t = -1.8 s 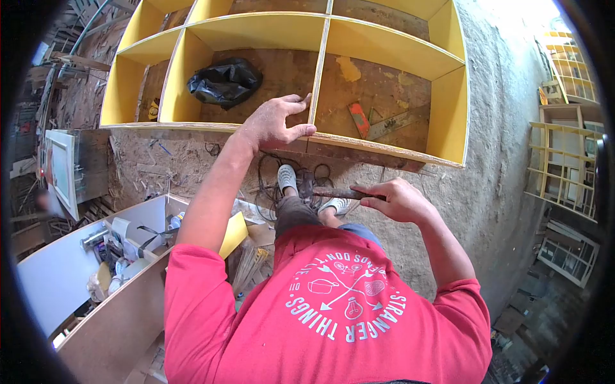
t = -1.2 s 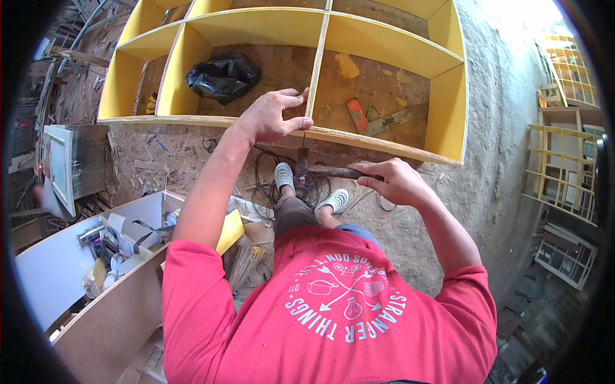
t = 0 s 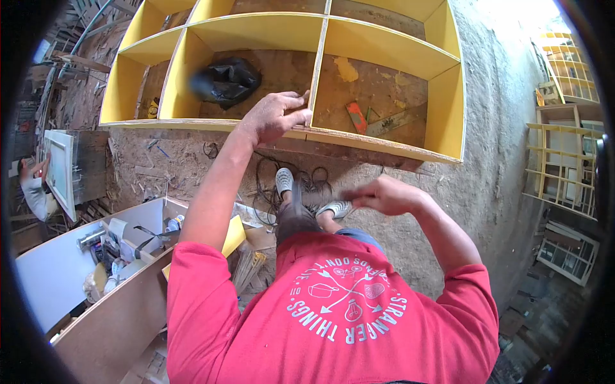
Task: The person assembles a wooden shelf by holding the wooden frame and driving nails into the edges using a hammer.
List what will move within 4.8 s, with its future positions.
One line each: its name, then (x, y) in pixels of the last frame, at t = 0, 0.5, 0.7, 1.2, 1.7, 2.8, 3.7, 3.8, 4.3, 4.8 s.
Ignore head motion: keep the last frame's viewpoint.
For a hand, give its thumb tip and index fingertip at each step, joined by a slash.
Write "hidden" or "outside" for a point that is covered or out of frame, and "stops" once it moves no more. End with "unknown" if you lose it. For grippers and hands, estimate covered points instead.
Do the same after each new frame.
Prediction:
ball-peen hammer with wooden handle: (323, 195) (323, 179) (333, 160) (329, 163) (458, 149) (452, 92) (449, 90) stops
left hand: (308, 117)/(305, 112) (299, 109)/(301, 101) (301, 112)/(303, 105) (302, 123)/(301, 102) (322, 110)/(319, 90) (336, 49)/(340, 41) (277, 98)/(277, 104) (288, 88)/(293, 96) (309, 99)/(316, 108) (308, 108)/(315, 115)
right hand: (356, 209)/(346, 195) (356, 195)/(347, 180) (362, 173)/(358, 157) (357, 180)/(352, 164) (440, 188)/(441, 161) (442, 119)/(447, 102) (436, 112)/(445, 99) (436, 112)/(444, 100) (435, 111)/(444, 99) (432, 106)/(437, 103)

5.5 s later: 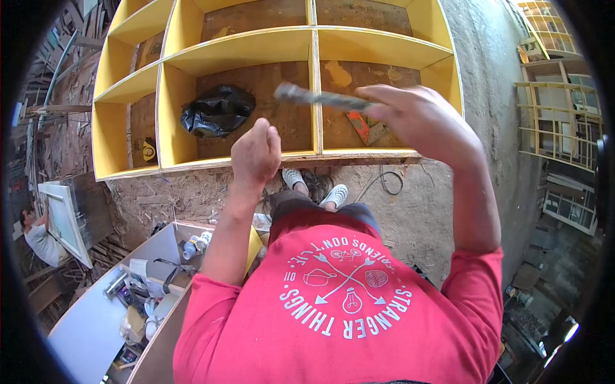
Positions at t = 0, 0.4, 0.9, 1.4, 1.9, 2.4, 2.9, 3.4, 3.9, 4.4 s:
ball-peen hammer with wooden handle: (332, 99) (302, 99) (273, 100) (405, 122) (396, 112) (384, 99) (384, 121) (384, 144) (382, 167) (340, 174)
left hand: (271, 129)/(267, 138) (260, 140)/(256, 151) (265, 140)/(261, 147) (284, 126)/(280, 131) (280, 123)/(276, 129) (281, 122)/(278, 129) (277, 129)/(274, 135) (276, 127)/(273, 135) (280, 127)/(282, 119) (307, 184)/(306, 180)
right hand: (375, 114)/(371, 95) (297, 127)/(294, 120) (305, 105)/(324, 104) (435, 147)/(441, 136) (345, 123)/(347, 124) (432, 111)/(434, 97) (300, 120)/(300, 115) (293, 108)/(295, 107) (418, 191)/(419, 172) (364, 184)/(363, 174)

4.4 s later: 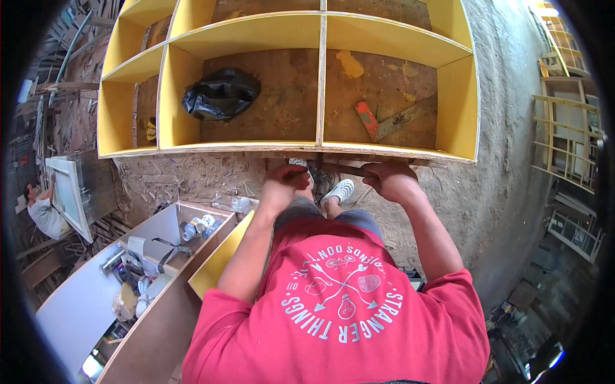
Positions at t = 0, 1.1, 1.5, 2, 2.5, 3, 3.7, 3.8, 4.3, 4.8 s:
ball-peen hammer with wooden handle: (342, 169) (340, 184) (342, 190) (345, 188) (342, 195) (344, 181) (342, 205) (344, 207) (343, 205) (342, 176)
left hand: (306, 177)/(305, 172) (316, 154)/(311, 143) (320, 153)/(309, 137) (294, 155)/(297, 143) (274, 136)/(275, 135) stops
right hand: (366, 181)/(366, 171) (365, 194)/(363, 187) (366, 194)/(364, 187) (369, 200)/(372, 191) (363, 206)/(363, 197) (363, 190)/(361, 181) (365, 209)/(357, 201) (368, 208)/(363, 201) (368, 208)/(360, 201) (365, 187)/(360, 179)

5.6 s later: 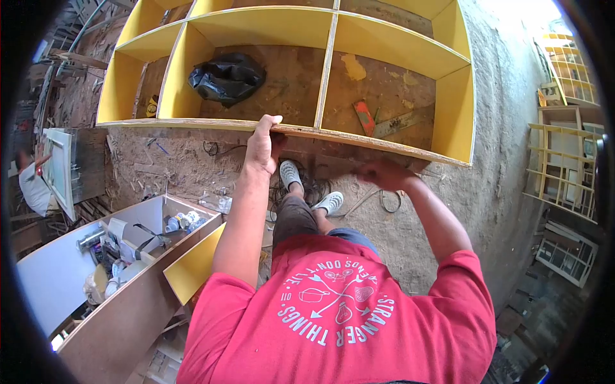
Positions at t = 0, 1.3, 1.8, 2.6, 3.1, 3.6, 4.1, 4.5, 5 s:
ball-peen hammer with wooden handle: (338, 169) (331, 182) (334, 160) (344, 173) (362, 185) (387, 207) (416, 195) (423, 190) (434, 205)
left hand: (275, 115)/(275, 118) (277, 117)/(286, 121) (275, 115)/(279, 117) (231, 95)/(239, 100) (282, 60)/(281, 63) (237, 88)/(237, 85) (234, 89)/(241, 82) (239, 83)/(245, 73) (236, 85)/(241, 76)
right hand: (361, 183)/(355, 175) (353, 189)/(349, 184) (356, 175)/(349, 164) (358, 191)/(358, 180) (361, 206)/(369, 201) (371, 226)/(377, 225) (394, 207)/(398, 208) (399, 197)/(405, 195) (411, 213)/(417, 210)

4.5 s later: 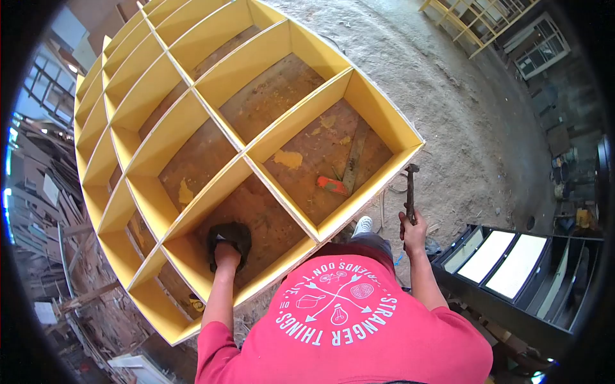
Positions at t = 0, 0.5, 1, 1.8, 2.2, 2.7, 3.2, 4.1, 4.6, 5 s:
ball-peen hammer with wooden handle: (410, 192) (426, 188) (440, 189) (426, 181) (426, 178) (443, 185) (444, 179) (416, 176) (480, 168) (472, 173)
left hand: (237, 246)/(231, 234) (234, 244)/(229, 234) (229, 244)/(228, 233) (214, 253)/(206, 249) (248, 235)/(244, 215) (394, 168)/(390, 168) (419, 141)/(426, 138) (419, 133)/(431, 134) (459, 149)/(459, 145) (449, 170)/(452, 166)
right hand: (400, 214)/(403, 206) (417, 210)/(419, 202) (434, 210)/(434, 202) (423, 202)/(422, 194) (423, 199)/(422, 197) (442, 202)/(430, 203) (438, 193)/(426, 198) (402, 182)/(394, 193) (454, 173)/(460, 175) (444, 183)/(451, 183)

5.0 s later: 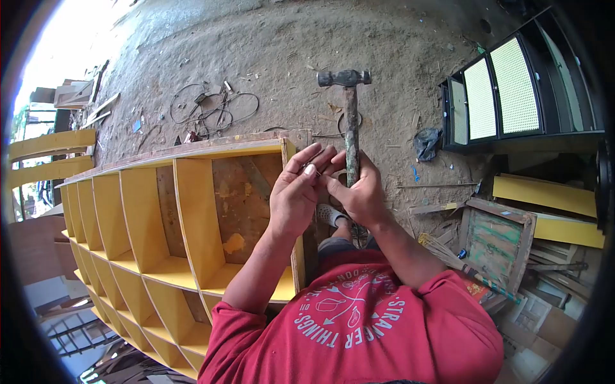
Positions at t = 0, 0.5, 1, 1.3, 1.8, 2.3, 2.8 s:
ball-peen hammer with wooden handle: (351, 120) (381, 123) (314, 167) (337, 162) (337, 160) (328, 163) (345, 166)
small metal nails: (312, 169) (328, 164) (311, 143) (304, 134) (304, 136) stops
left hand: (311, 167)/(319, 144) (328, 165)/(330, 161) (300, 131)/(298, 127) (296, 138)/(294, 136) stops
right hand: (326, 177)/(337, 163) (347, 167)/(352, 165) (316, 191)/(307, 205) (334, 187)/(326, 196) (331, 186)/(325, 195) (325, 190)/(320, 196) (324, 193)/(320, 198)

